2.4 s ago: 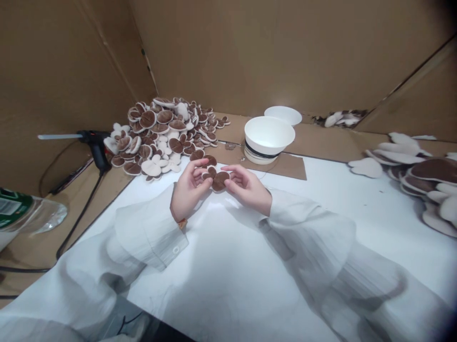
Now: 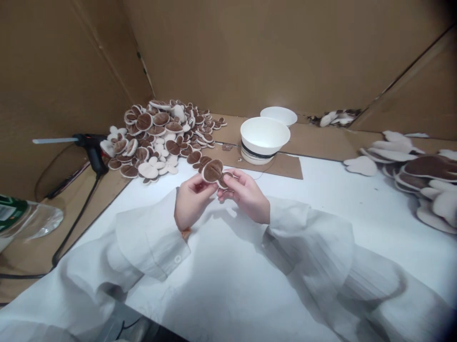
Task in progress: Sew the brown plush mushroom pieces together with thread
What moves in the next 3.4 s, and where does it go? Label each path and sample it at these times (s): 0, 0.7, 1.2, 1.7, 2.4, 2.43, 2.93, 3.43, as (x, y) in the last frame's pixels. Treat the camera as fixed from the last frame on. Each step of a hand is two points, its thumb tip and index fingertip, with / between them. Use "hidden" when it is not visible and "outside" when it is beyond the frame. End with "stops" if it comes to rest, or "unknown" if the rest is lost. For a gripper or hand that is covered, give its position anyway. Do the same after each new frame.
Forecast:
brown and white plush piece: (216, 174) (220, 177) (216, 184) (216, 183) (218, 181) (218, 181) (147, 135) (132, 139)
left hand: (219, 185)/(218, 186) (209, 179)/(209, 168) (211, 181)/(206, 170) (212, 183)/(209, 170) (214, 187)/(213, 172) (215, 187)/(214, 171) (156, 143)/(139, 126) (142, 143)/(128, 139)
right hand: (222, 177)/(222, 177) (222, 177)/(226, 175) (217, 191)/(220, 179) (220, 188)/(219, 179) (222, 185)/(220, 176) (222, 184)/(221, 175) (222, 184)/(224, 179) (238, 195)/(236, 192)

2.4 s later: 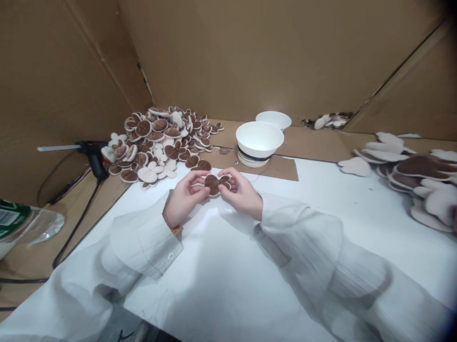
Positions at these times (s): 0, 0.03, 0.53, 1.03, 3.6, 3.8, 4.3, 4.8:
brown and white plush piece: (216, 184) (216, 184) (146, 141) (132, 145) hidden hidden hidden hidden
left hand: (212, 189)/(211, 175) (212, 190)/(212, 174) (155, 148)/(139, 133) (142, 148)/(128, 145) (254, 230)/(268, 232) (263, 235)/(277, 239) (263, 233)/(275, 237) (255, 230)/(258, 232)
right hand: (220, 188)/(218, 179) (220, 187)/(218, 178) (220, 187)/(221, 182) (235, 197)/(233, 195) outside outside unknown

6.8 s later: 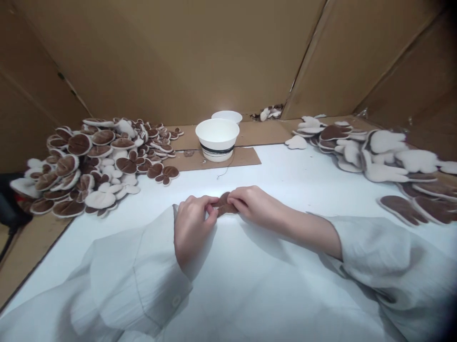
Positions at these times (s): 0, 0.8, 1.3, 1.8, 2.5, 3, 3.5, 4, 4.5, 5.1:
left hand: (214, 210)/(220, 202) (216, 210)/(221, 204) (219, 211)/(222, 208) (223, 209)/(224, 211) (220, 210)/(221, 212) (224, 208)/(218, 214) (221, 202)/(219, 209) (226, 207)/(225, 206) (225, 202)/(223, 208) (224, 202)/(223, 208)
right hand: (234, 201)/(231, 214) (235, 202)/(230, 214) (240, 198)/(239, 211) (226, 204)/(222, 217) (242, 199)/(240, 212) (235, 207)/(236, 210) (233, 201)/(233, 201) (235, 200)/(234, 201) (234, 194)/(234, 198) (236, 197)/(237, 207)

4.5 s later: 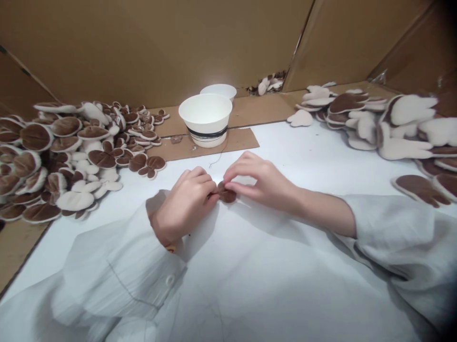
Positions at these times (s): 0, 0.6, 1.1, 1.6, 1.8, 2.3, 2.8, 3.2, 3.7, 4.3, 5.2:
right hand: (227, 185)/(227, 189) (231, 187)/(233, 197) (228, 189)/(232, 198) (226, 186)/(228, 200) (229, 184)/(232, 200) (234, 189)/(236, 200) (227, 197)/(224, 192) (229, 192)/(230, 189) (226, 190)/(229, 195) (229, 187)/(226, 187) (229, 193)/(228, 197)

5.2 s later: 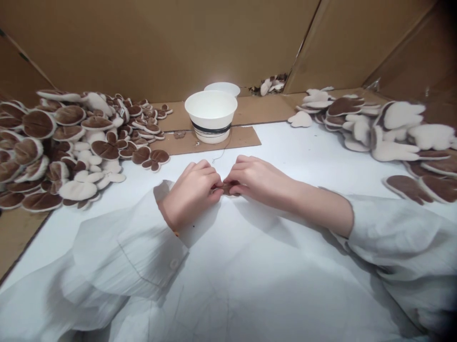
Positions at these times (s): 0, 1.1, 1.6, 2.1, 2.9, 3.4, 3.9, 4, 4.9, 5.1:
left hand: (221, 189)/(219, 194) (221, 190)/(220, 192) (221, 190)/(218, 192) (221, 190)/(224, 190) (218, 191)/(224, 186) (222, 190)/(227, 183) (230, 188)/(232, 195) stops
right hand: (231, 188)/(230, 192) (236, 188)/(234, 183) (228, 187)/(226, 197) (227, 186)/(220, 195) (243, 184)/(239, 196) (246, 182)/(247, 195) (248, 183)/(243, 193) (247, 183)/(244, 194) (231, 187)/(226, 198) (235, 185)/(232, 198)

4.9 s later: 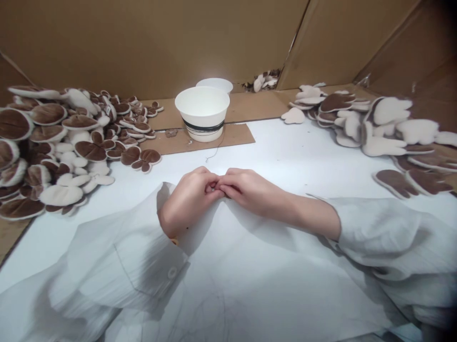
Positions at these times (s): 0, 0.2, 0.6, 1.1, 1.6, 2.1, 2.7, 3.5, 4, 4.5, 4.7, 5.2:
left hand: (221, 189)/(222, 194) (221, 190)/(224, 192) (218, 190)/(222, 191) (221, 185)/(218, 186) (218, 183)/(216, 185) (219, 183)/(217, 186) (220, 183)/(217, 185) (221, 183)/(219, 186) (220, 183)/(218, 186) stops
right hand: (225, 186)/(221, 198) (229, 184)/(227, 197) (241, 181)/(240, 193) (233, 188)/(236, 192) (241, 175)/(240, 185) (230, 190)/(229, 183) (235, 183)/(236, 176) (224, 188)/(225, 188) (229, 187)/(228, 190) (229, 183)/(232, 189) (231, 179)/(238, 191) (225, 186)/(236, 194)

